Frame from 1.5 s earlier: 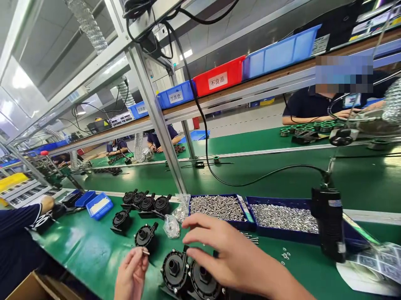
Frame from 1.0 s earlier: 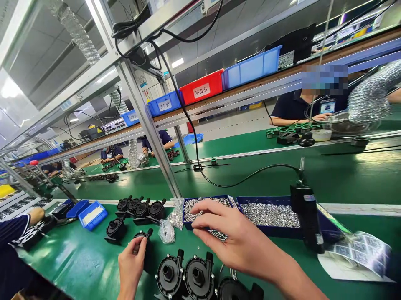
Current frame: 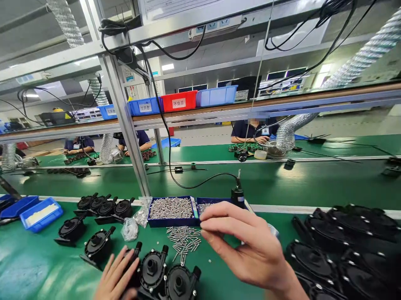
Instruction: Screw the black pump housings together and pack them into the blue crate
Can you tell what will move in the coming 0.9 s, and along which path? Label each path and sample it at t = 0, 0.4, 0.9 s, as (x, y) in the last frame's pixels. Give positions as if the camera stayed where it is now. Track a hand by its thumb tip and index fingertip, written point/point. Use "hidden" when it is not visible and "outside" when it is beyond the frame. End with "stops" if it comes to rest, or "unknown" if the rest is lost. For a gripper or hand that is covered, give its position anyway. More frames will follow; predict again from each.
black pump housing: (152, 269) (143, 267) (126, 262)
black pump housing: (127, 265) (119, 260) (109, 256)
left hand: (136, 289)/(142, 263) (148, 287)/(150, 262) (154, 247)/(156, 245)
right hand: (210, 229)/(204, 234) (258, 218)/(263, 216) (252, 196)/(249, 198)

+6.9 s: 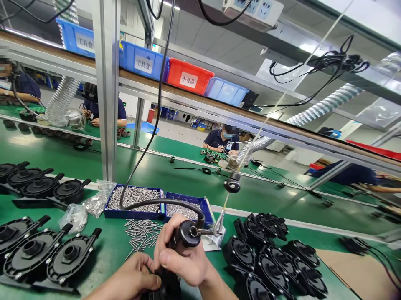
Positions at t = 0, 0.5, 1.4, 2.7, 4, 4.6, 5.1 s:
black electric screwdriver: (180, 243) (181, 244) (212, 273) (207, 273) (180, 264) (187, 282) (187, 265)
black pump housing: (164, 288) (161, 294) outside outside stops
left hand: (165, 284)/(159, 277) (166, 282)/(157, 275) (165, 265)/(164, 269) (162, 298)/(146, 299) outside/(151, 298) unknown
right hand: (158, 255)/(166, 240) (160, 263)/(169, 245) outside/(202, 291) outside/(206, 287) (169, 272)/(179, 256) outside/(181, 291) (185, 257)/(189, 251)

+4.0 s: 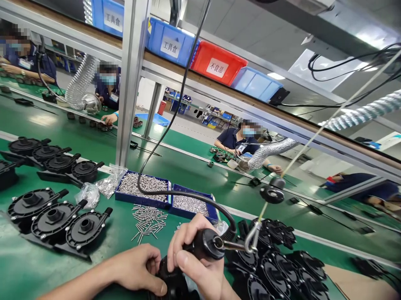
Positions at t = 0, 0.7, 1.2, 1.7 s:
black electric screwdriver: (194, 252) (202, 269) (203, 254) (200, 254)
right hand: (184, 257)/(193, 245) outside/(194, 276) (201, 247)/(204, 241) (192, 251)/(197, 243)

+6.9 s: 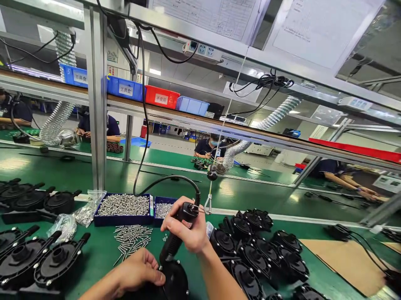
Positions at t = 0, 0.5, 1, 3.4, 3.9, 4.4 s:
black electric screwdriver: (178, 230) (175, 235) (173, 236) hidden hidden (191, 223)
right hand: (165, 219)/(172, 215) (165, 241)/(169, 227) (169, 248)/(172, 231) unknown

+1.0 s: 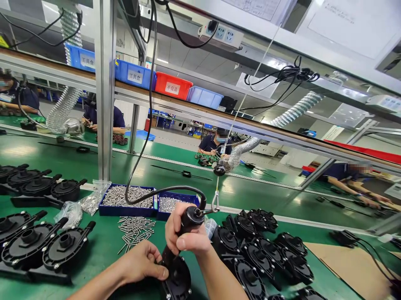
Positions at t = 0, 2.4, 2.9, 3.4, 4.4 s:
black electric screwdriver: (182, 233) hidden hidden (201, 221) (184, 227)

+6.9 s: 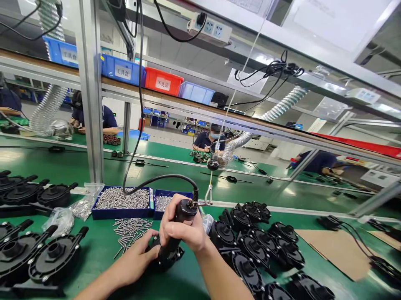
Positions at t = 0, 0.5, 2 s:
black electric screwdriver: (177, 227) (183, 225) (201, 216)
right hand: (164, 229)/(172, 216) (170, 218)/(177, 211) (183, 206)/(189, 187)

